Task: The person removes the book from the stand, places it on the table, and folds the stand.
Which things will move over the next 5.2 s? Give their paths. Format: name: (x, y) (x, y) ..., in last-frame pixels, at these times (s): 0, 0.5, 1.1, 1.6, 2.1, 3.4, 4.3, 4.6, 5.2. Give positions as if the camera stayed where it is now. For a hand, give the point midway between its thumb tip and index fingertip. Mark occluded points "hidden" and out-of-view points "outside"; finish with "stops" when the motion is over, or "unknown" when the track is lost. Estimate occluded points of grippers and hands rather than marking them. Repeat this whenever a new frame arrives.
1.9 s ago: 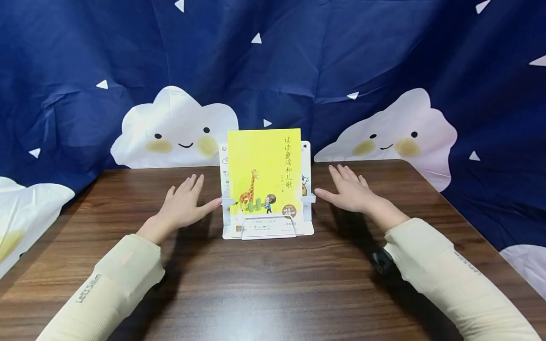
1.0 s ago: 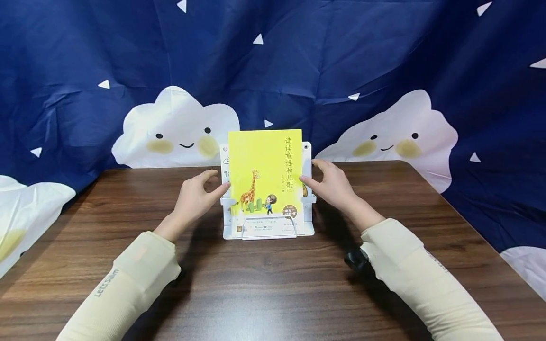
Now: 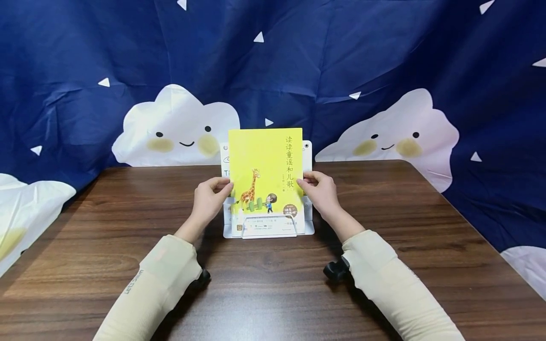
yellow children's book: (267, 182) (267, 181) (267, 181) (265, 172) (265, 165) (262, 140) (242, 138) (227, 142) (203, 158)
left hand: (238, 183) (238, 184) (238, 185) (235, 179) (234, 173) (229, 154) (205, 152) (192, 156) (166, 165)
right hand: (306, 178) (307, 180) (309, 182) (308, 176) (309, 169) (312, 147) (295, 146) (282, 150) (255, 163)

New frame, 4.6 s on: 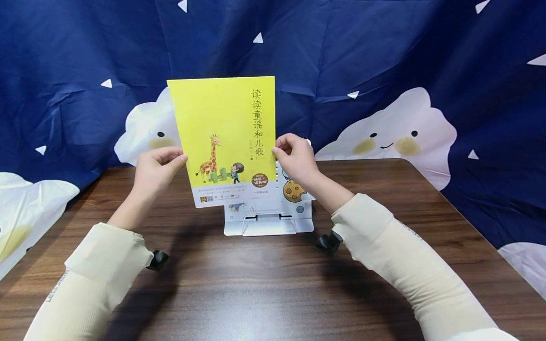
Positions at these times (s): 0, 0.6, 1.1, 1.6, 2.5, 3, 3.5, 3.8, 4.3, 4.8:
yellow children's book: (227, 141) (203, 156) (186, 170) (175, 189) (168, 209) (167, 217) (168, 220) stops
left hand: (193, 154) (168, 163) (149, 175) (140, 189) (139, 206) (144, 213) (144, 218) stops
right hand: (281, 149) (255, 161) (235, 171) (220, 184) (212, 204) (211, 214) (216, 221) (215, 223) stops

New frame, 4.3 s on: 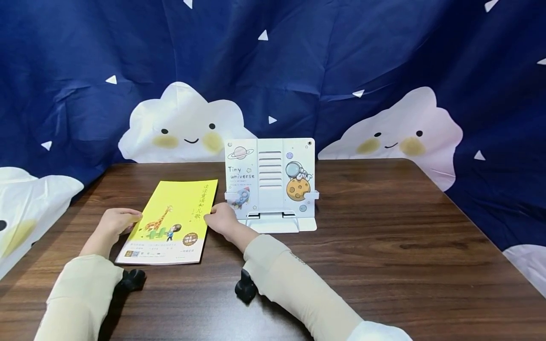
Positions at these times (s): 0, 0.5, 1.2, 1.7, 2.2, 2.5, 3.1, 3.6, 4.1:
left hand: (148, 218) (146, 218) (147, 208) (159, 193) (190, 182) (202, 178) (218, 174) (228, 175) (235, 180)
right hand: (215, 221) (214, 219) (210, 214) (216, 205) (236, 187) (255, 177) (305, 162) (326, 168) (317, 179)

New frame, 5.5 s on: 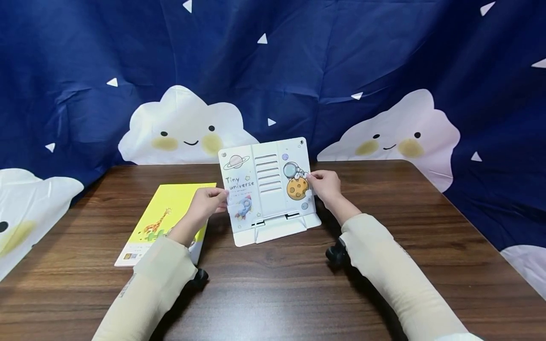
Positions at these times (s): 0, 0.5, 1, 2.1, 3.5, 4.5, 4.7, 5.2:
white folding book stand with space cartoons: (270, 190) (269, 193) (268, 194) (267, 200) (275, 205) stops
left hand: (236, 193) (237, 203) (240, 211) (258, 232) (288, 241) (304, 240) (306, 239) (309, 238)
right hand: (314, 176) (311, 173) (306, 172) (296, 168) (283, 168) (274, 168) stops

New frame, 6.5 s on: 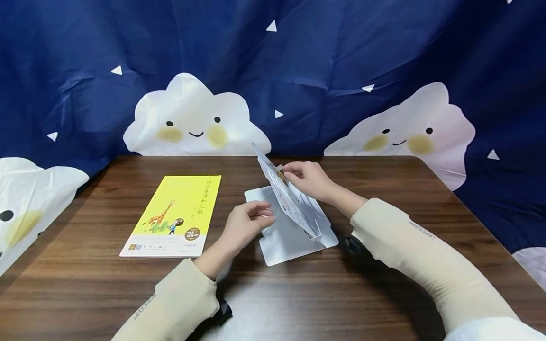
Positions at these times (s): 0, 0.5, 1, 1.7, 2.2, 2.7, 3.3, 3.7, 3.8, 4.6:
white folding book stand with space cartoons: (288, 204) (288, 204) (288, 204) (288, 204) (287, 204) (291, 203) (299, 202) (301, 202) stops
left hand: (279, 213) (267, 204) (276, 210) (277, 213) unknown
right hand: (289, 173) (295, 186) (300, 204) (302, 221) (304, 221) (312, 216) (324, 213) (327, 213) (328, 212) (332, 211)

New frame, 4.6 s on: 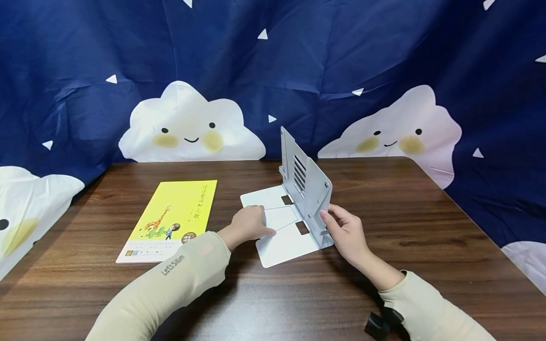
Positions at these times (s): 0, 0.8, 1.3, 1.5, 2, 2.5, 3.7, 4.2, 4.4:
white folding book stand with space cartoons: (299, 204) (296, 203) (291, 204) (290, 205) (286, 206) (280, 207) (266, 214) (265, 218) (264, 221)
left hand: (275, 226) (272, 225) (280, 184) (284, 171) (280, 171) (270, 180) (240, 219) (236, 228) (235, 233)
right hand: (326, 211) (321, 212) (315, 215) (313, 216) (305, 217) (298, 222) (277, 244) (276, 249) (277, 251)

